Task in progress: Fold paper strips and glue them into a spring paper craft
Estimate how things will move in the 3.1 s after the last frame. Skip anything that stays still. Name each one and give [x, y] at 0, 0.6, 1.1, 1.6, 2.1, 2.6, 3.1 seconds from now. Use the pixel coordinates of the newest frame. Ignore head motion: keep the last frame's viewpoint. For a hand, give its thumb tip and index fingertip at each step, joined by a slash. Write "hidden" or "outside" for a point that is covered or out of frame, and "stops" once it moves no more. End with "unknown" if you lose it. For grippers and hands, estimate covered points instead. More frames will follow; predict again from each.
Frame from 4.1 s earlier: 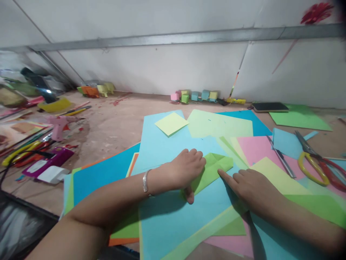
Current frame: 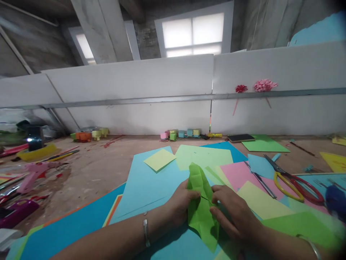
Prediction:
folded green paper: [202, 206] [207, 213] [214, 223] [217, 217] [217, 217] [214, 222] [226, 225]
left hand: [204, 199]/[206, 186] [209, 209]/[210, 195] [202, 223]/[217, 209] [216, 203]/[206, 190] [215, 203]/[211, 196] [214, 193]/[209, 193] [213, 192]/[210, 197]
right hand: [215, 206]/[212, 204] [217, 199]/[220, 205] [219, 204]/[219, 202] [216, 192]/[215, 188] [219, 197]/[219, 195] [215, 197]/[213, 199] [216, 194]/[219, 198]

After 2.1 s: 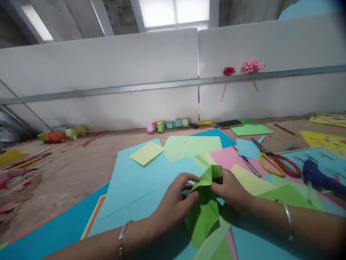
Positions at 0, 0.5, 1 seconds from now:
folded green paper: [205, 204] [202, 210] [213, 211]
left hand: [203, 191]/[199, 184] [200, 182]/[197, 182] [200, 181]/[198, 186]
right hand: [207, 185]/[208, 183] [203, 185]/[201, 187] [204, 182]/[207, 186]

